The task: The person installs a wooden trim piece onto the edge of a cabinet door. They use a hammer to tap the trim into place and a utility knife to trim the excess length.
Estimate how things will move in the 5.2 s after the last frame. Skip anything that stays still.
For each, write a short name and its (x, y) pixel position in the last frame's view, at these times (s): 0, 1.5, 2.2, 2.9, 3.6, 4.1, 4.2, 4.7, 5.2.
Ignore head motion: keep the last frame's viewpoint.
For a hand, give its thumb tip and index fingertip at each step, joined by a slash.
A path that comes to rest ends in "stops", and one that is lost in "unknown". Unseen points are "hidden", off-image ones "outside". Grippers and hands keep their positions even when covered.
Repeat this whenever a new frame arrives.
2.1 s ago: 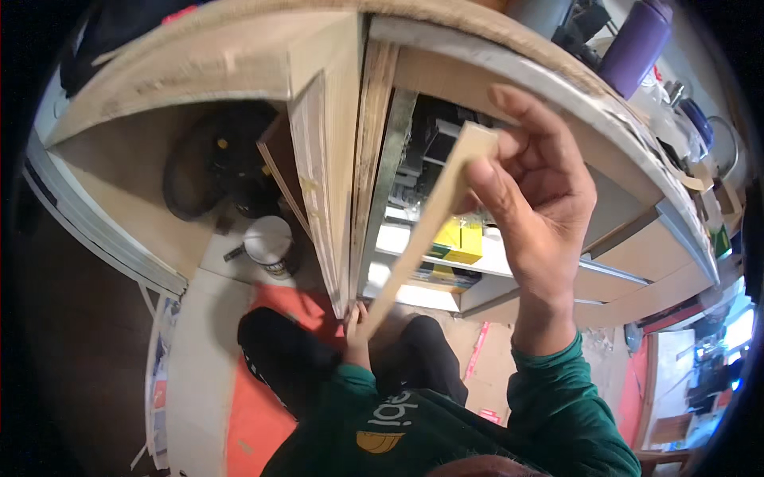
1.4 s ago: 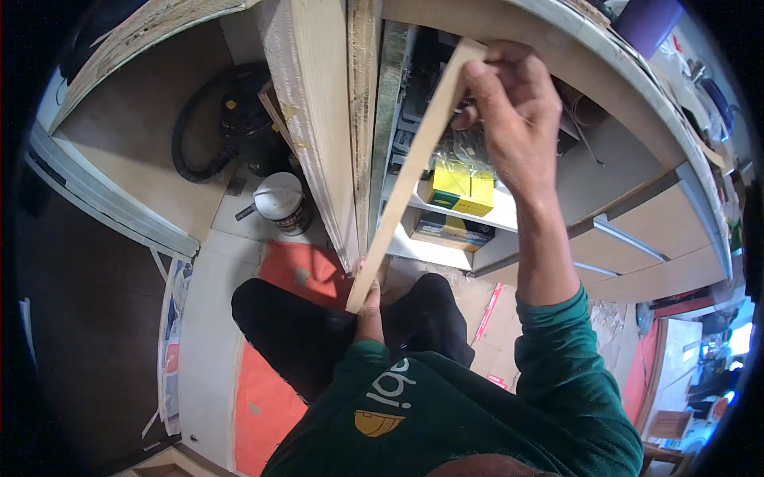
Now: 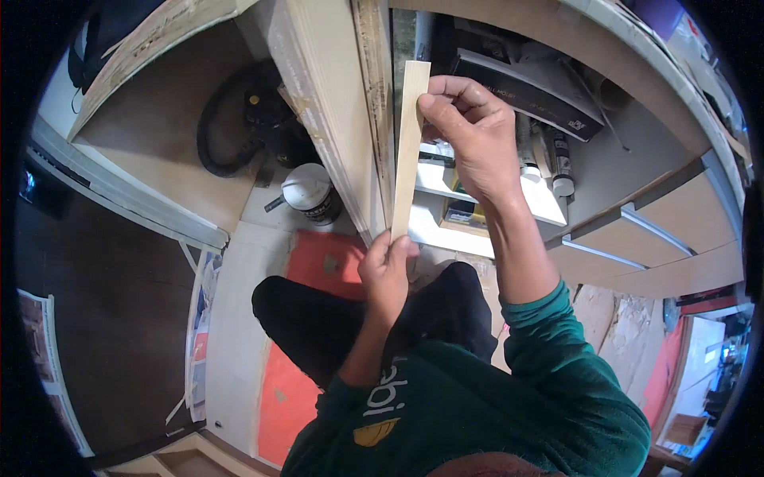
light wood trim strip: (406, 173) (394, 178) (395, 173) (394, 201) (385, 188) (390, 189) (388, 190) (383, 196) (383, 200)
left hand: (405, 238)/(406, 235) (395, 241)/(402, 234) (396, 236)/(405, 229) (387, 234)/(390, 223) (377, 232)/(381, 218) (384, 231)/(393, 231) (383, 229)/(393, 233) (380, 234)/(386, 230) (379, 232)/(386, 230)
right hand: (423, 99)/(419, 89) (410, 53)/(424, 38) (413, 40)/(428, 31) (398, 61)/(415, 47) (404, 60)/(411, 47) (416, 58)/(424, 46) (416, 60)/(426, 46) (412, 58)/(423, 45) (412, 58)/(420, 44)

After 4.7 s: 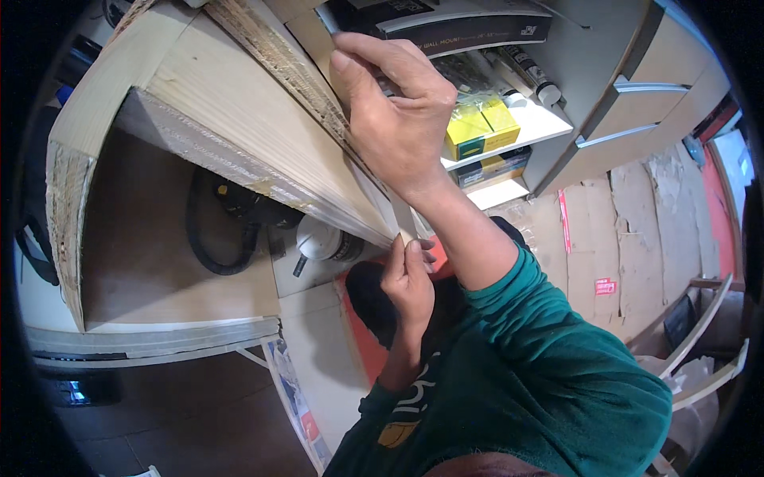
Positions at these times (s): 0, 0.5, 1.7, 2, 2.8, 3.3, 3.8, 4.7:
light wood trim strip: (401, 212) (403, 216) (405, 218) (410, 224) (406, 217) (390, 176) (390, 185) (336, 104)
right hand: (342, 61)/(343, 42) (342, 62)/(340, 43) (336, 53)/(340, 39) (335, 54)/(338, 42) (313, 42)/(330, 37) (321, 10)/(343, 37) (315, 42)/(336, 37) (359, 107)/(361, 87)

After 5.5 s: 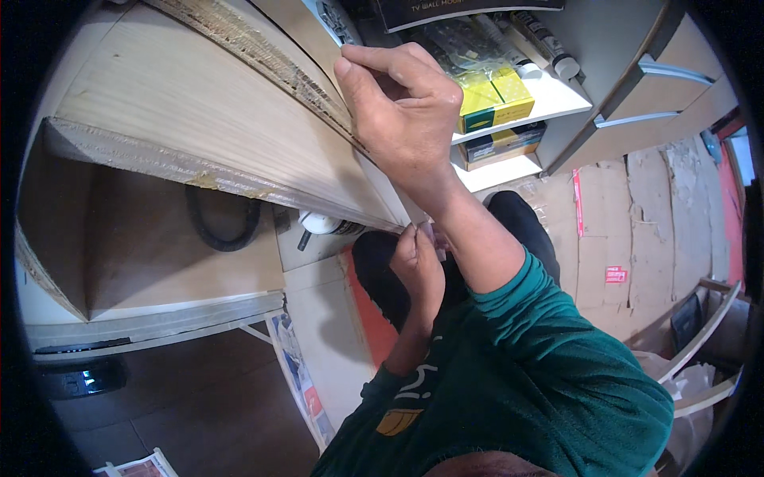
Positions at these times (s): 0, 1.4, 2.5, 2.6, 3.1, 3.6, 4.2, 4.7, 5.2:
light wood trim strip: (322, 54) (335, 93) (243, 56) (233, 34) (386, 142) (369, 135) (375, 137) (372, 135) (367, 126)
left hand: (423, 221)/(427, 222) (423, 230)/(428, 228) (418, 231)/(424, 229) (422, 230)/(427, 227) (429, 230)/(439, 229) (427, 237)/(430, 241) (428, 230)/(434, 232) (430, 232)/(436, 232) (435, 227)/(444, 230)
right hand: (347, 67)/(350, 53) (367, 118)/(372, 96) (305, 55)/(320, 45) (289, 32)/(309, 21) outside (394, 158)/(396, 143) (397, 152)/(399, 140) (395, 148)/(401, 140) (385, 135)/(397, 123)

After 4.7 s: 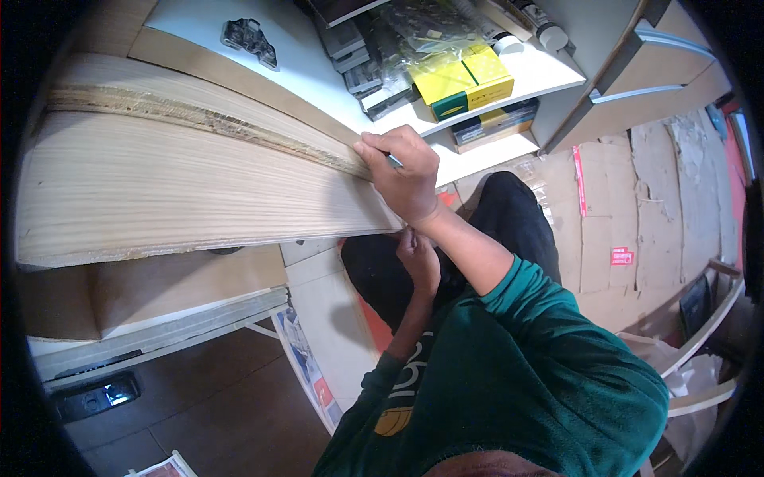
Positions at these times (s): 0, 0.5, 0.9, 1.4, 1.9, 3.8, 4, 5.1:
light wood trim strip: (343, 132) (335, 123) (352, 162) (356, 146) (359, 163) (395, 125) (402, 131) (407, 131)
claw hammer with orange handle: hidden hidden hidden hidden hidden (377, 93) (330, 85) (291, 104)
left hand: (417, 224)/(424, 224) (422, 218)/(433, 221) (420, 220)/(431, 219) (412, 215)/(425, 215) (412, 221)/(423, 224) (440, 212)/(452, 217) stops
right hand: (361, 147)/(366, 138) (346, 135)/(356, 122) (252, 87)/(272, 70) (401, 107)/(398, 72) unknown

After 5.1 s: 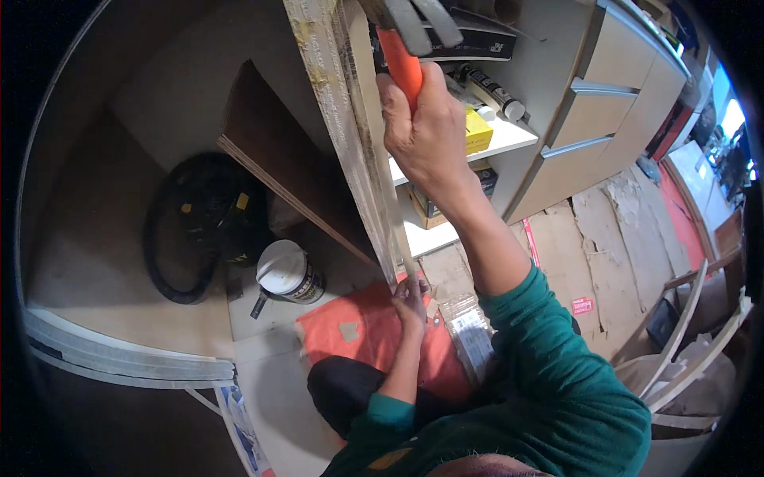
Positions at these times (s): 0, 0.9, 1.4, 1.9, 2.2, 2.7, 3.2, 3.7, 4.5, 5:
light wood trim strip: (388, 197) (382, 200) (367, 204) (360, 203) (370, 197) (367, 185) (357, 177) (349, 179) (356, 194) (357, 195)
claw hammer with orange handle: (403, 66) (416, 187) (475, 252) (479, 298) stops
left hand: (411, 275)/(419, 281) (409, 277)/(415, 280) (398, 282)/(406, 282) (400, 285)/(406, 281) (398, 292)/(401, 283) (391, 300)/(391, 298) (399, 308)/(399, 305) stops
right hand: (383, 90)/(405, 75) (400, 199)/(410, 183) (462, 258)/(470, 253) (435, 249)/(440, 237) (392, 228)/(393, 217) (387, 213)/(391, 202) (382, 214)/(388, 202) (379, 213)/(387, 202) (388, 239)/(391, 228) (389, 236)/(393, 226)

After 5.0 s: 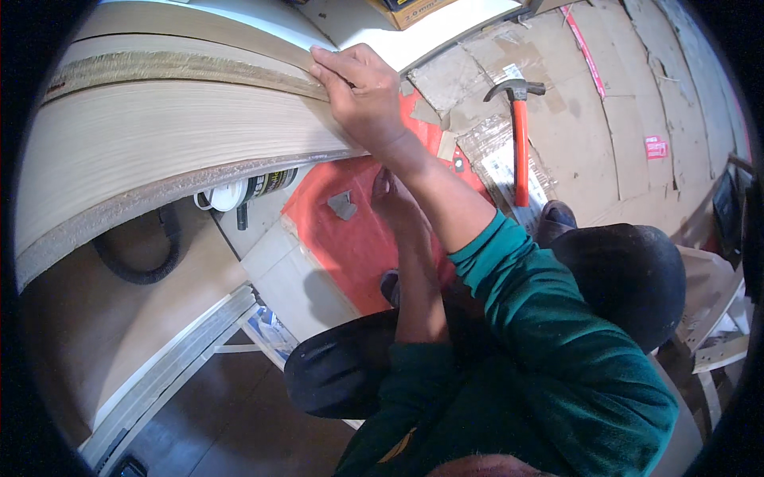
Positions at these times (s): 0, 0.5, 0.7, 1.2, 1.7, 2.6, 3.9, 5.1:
light wood trim strip: (245, 38) (242, 38) (237, 43) (244, 56) (248, 54) (255, 60) (263, 59) (266, 49)
left hand: (396, 166)/(395, 157) (399, 165)/(398, 156) (402, 166)/(399, 156) (392, 175)/(392, 169) (399, 172)/(400, 165) (394, 175)/(396, 171) (408, 174)/(414, 172) (412, 176)/(420, 174)
right hand: (316, 72)/(315, 54) (312, 71)/(313, 54) (317, 72)/(320, 53) (350, 96)/(348, 78) (345, 90)/(344, 76) (364, 97)/(368, 93) (374, 97)/(383, 90) (377, 95)/(387, 87)

